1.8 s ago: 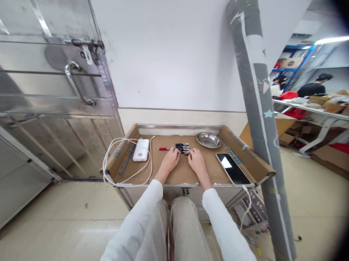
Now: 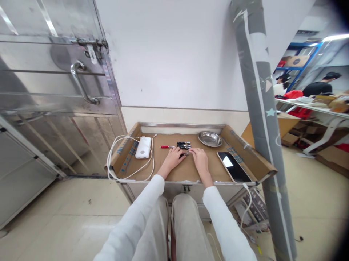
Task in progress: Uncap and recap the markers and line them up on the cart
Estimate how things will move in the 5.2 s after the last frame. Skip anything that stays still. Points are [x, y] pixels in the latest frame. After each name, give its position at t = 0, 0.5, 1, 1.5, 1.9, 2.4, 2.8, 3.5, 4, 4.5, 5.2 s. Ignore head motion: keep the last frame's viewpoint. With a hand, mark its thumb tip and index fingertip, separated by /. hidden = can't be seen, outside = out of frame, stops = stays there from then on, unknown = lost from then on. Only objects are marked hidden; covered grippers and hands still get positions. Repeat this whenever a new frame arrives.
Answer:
black-capped marker: [184, 153] [181, 151] [169, 148] [169, 149] [171, 150] [169, 149] stops
left hand: [185, 156]/[185, 153] [182, 152]/[183, 151] [172, 149]/[174, 149] [178, 151]/[180, 150] [175, 150]/[177, 149] [171, 150]/[173, 149] [170, 149]/[170, 148] [174, 151]/[175, 148] [180, 151]/[181, 150] [182, 153]/[182, 152] [185, 154]/[187, 148]
right hand: [192, 150]/[189, 151] [186, 153]/[184, 145] [188, 154]/[182, 147] [190, 153]/[187, 149] [191, 154]/[187, 149] [192, 154]/[188, 150] [192, 153]/[189, 150] [192, 153]/[189, 151] [192, 153]/[191, 152] [189, 153]/[188, 153] [192, 151]/[191, 151]

